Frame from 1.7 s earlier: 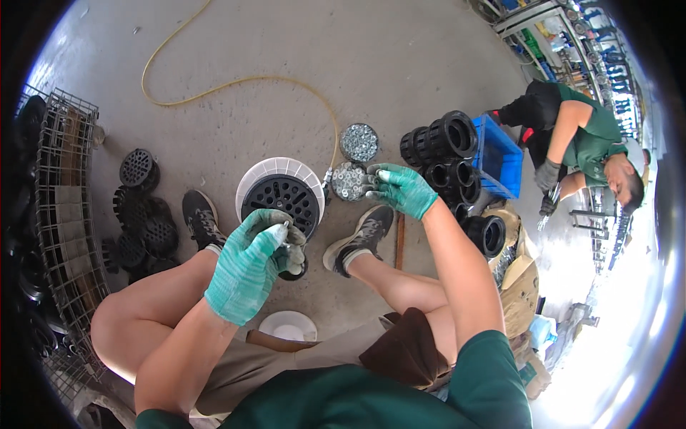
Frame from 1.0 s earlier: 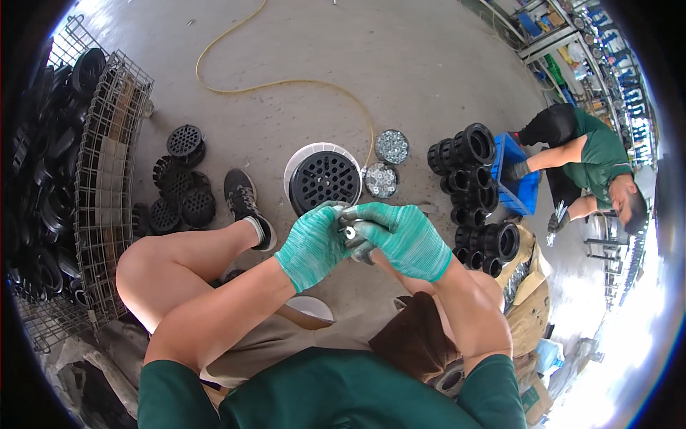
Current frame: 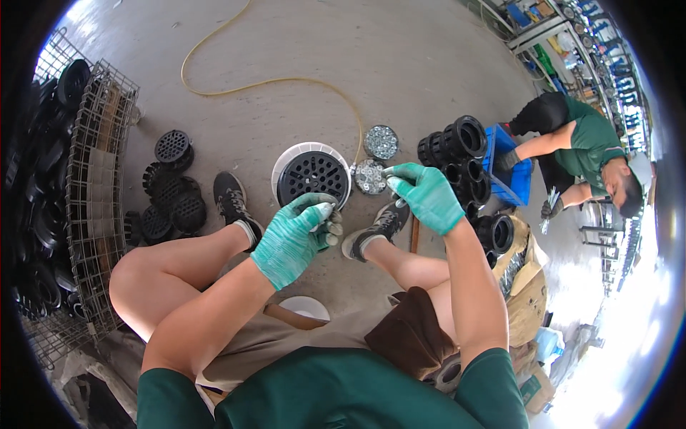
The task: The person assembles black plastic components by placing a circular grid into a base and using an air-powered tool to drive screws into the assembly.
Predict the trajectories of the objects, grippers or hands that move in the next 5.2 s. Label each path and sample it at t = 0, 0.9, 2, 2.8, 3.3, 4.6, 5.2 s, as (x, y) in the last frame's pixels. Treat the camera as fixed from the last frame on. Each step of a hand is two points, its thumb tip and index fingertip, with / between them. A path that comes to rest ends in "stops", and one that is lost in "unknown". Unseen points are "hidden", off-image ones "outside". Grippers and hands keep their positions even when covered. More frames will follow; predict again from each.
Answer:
pneumatic screwdriver with yellow hose: hidden hidden hidden hidden hidden (357, 195) (424, 158)
silver screw with washer: hidden hidden (335, 201) (329, 203) (332, 205) (285, 183) (315, 210)
left hand: (328, 205)/(334, 199) (302, 178)/(334, 184) (324, 202)/(330, 193) (322, 202)/(324, 196) (326, 212)/(329, 197) (285, 184)/(282, 184) (319, 212)/(317, 209)
right hand: (392, 181)/(386, 171) (320, 238)/(323, 219) (345, 197)/(344, 195) (334, 215)/(333, 199) (342, 205)/(338, 196) (341, 202)/(345, 206) (424, 164)/(409, 148)

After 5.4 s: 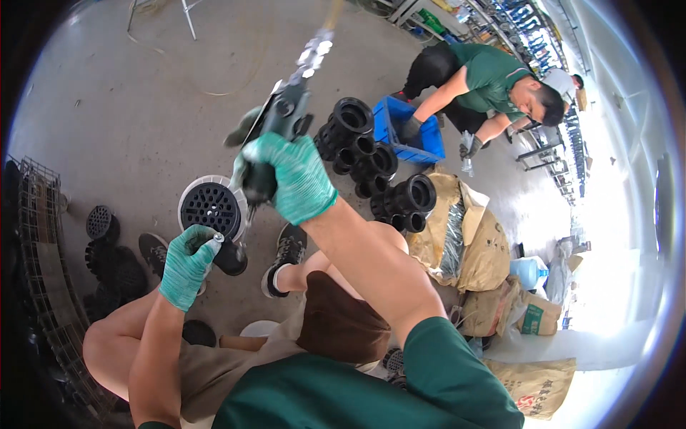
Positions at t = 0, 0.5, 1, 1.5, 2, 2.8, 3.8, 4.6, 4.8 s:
pneumatic screwdriver with yellow hose: (274, 134) (274, 126) (276, 142) (257, 147) (244, 146) (200, 152) (215, 119) (220, 186) (228, 183)
silver screw with washer: (219, 238) (208, 229) (210, 234) (204, 211) (203, 195) hidden (199, 194) stops
left hand: (217, 241)/(217, 239) (213, 234)/(212, 227) (216, 238)/(215, 231) (209, 218)/(203, 208) (205, 200)/(201, 195) (214, 199)/(207, 186) (186, 203)/(188, 195) (186, 234)/(197, 213) (185, 227)/(190, 207)
right hand: (255, 145)/(251, 124) (256, 127)/(261, 105) (259, 141)/(263, 119) (236, 149)/(242, 127) (220, 154)/(225, 128) (181, 171)/(177, 154) (190, 143)/(185, 124) (214, 214)/(208, 197) (221, 217)/(216, 192)

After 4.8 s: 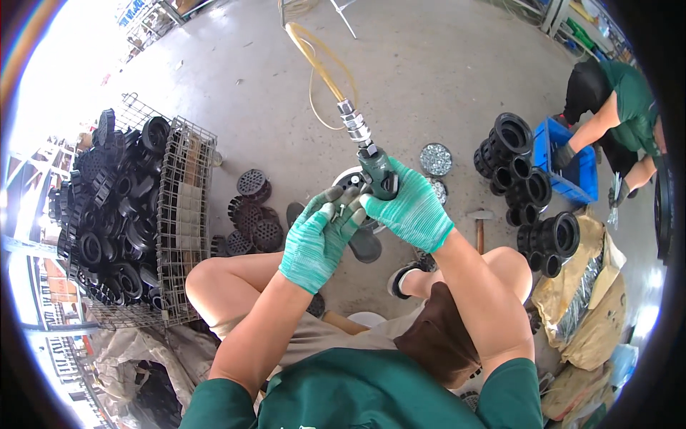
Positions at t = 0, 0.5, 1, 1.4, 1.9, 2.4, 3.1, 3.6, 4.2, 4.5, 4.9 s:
pneumatic screwdriver with yellow hose: (378, 175) (359, 203) (371, 192) (371, 191) (370, 192) (369, 194) (367, 198) (370, 198) (415, 152) (449, 143) (443, 147)
silver screw with washer: hidden hidden hidden hidden (354, 210) (357, 217) (353, 225) (348, 223) (346, 218) (365, 216) (367, 220)
left hand: (330, 204)/(340, 188) (352, 211)/(355, 194) (344, 210)/(346, 205) (343, 215)/(353, 210) (346, 212)/(352, 203) (353, 217)/(356, 209) (351, 227)/(351, 218) (341, 223)/(347, 217) (347, 220)/(349, 217) (365, 220)/(367, 214) (366, 222)/(368, 219)
right hand: (365, 203)/(366, 180) (364, 219)/(359, 193) (366, 211)/(366, 185) (366, 211)/(365, 185) (364, 213)/(363, 185) (367, 214)/(364, 183) (360, 228)/(359, 205) (356, 227)/(357, 208) (391, 169)/(393, 152) (434, 130)/(442, 113) (426, 135)/(434, 119)

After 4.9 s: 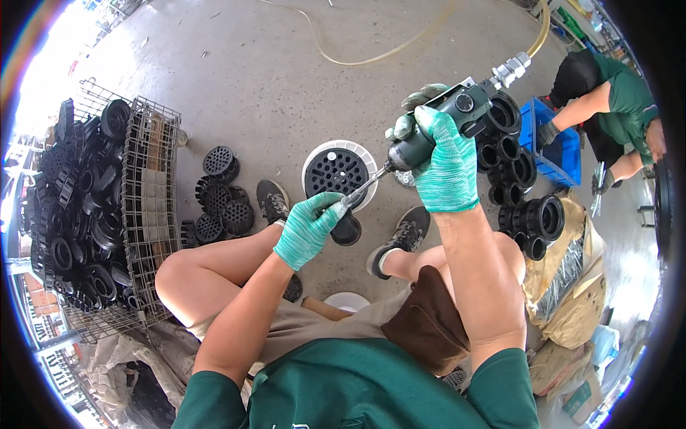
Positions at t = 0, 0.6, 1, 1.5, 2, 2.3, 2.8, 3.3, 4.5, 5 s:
pneumatic screwdriver with yellow hose: (441, 125) (409, 124) (416, 134) (370, 158) (372, 163) (363, 165) (371, 163) (377, 133) (338, 185) (349, 173)
silver screw with washer: (346, 202) (352, 186) (352, 189) hidden hidden hidden hidden hidden hidden hidden
left hand: (345, 205)/(348, 200) (351, 189)/(349, 180) (352, 190)/(348, 181) (354, 191)/(344, 189) (353, 193)/(342, 195) (353, 193)/(342, 195) (356, 191)/(345, 193) (332, 169)/(339, 169) (320, 193)/(319, 176) (323, 195)/(322, 171)
right hand: (422, 110)/(430, 93) (378, 127)/(387, 107) (387, 136)/(395, 120) (339, 181)/(341, 142) (346, 183)/(345, 158) (344, 185)/(340, 159) (343, 184)/(337, 158) (344, 159)/(338, 132) (329, 204)/(334, 172) (329, 193)/(340, 166)

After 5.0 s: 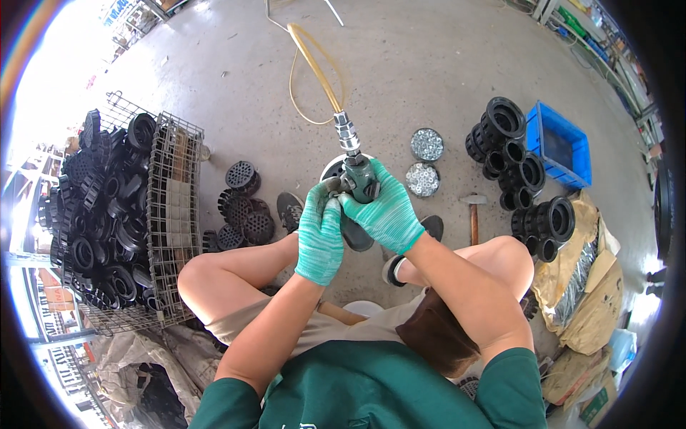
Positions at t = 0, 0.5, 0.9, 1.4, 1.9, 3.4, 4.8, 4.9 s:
pneumatic screwdriver with yellow hose: (360, 179) (363, 178) (363, 178) (358, 185) (431, 141) (372, 155) (331, 184) (323, 187)
black plastic base with circular grid: (345, 182) (345, 182) (345, 182) (345, 182) (345, 182) (345, 182) (347, 205) (344, 207)
silver screw with washer: hidden (337, 191) (337, 195) (335, 203) (330, 216) (333, 201) hidden hidden
left hand: (337, 200)/(336, 179) (335, 202)/(332, 178) (334, 206)/(332, 185) (334, 213)/(332, 195) (322, 214)/(321, 200) (332, 208)/(334, 193) (342, 207)/(341, 186) (342, 208)/(343, 189)
right hand: (342, 197)/(352, 173) (340, 197)/(349, 176) (342, 201)/(346, 177) (342, 208)/(345, 185) (419, 126)/(425, 111) (348, 160)/(349, 143) (310, 201)/(305, 184) (307, 204)/(301, 186)

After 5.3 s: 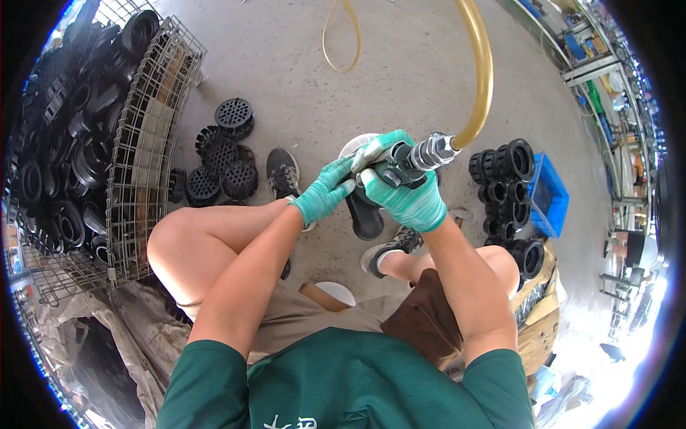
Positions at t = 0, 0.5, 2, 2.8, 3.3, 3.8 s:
pneumatic screwdriver with yellow hose: (398, 167) (399, 167) (394, 164) (391, 163) (456, 127) (435, 125)
black plastic base with circular grid: (366, 188) (365, 186) (365, 184) (364, 183) (382, 175) (382, 176)
left hand: (356, 184)/(359, 159) (373, 205)/(369, 159) stops
right hand: (364, 178)/(367, 159) (368, 177)/(373, 156) (366, 174)/(368, 150) (357, 171)/(360, 152) (425, 117)/(435, 103) (405, 121)/(412, 109)

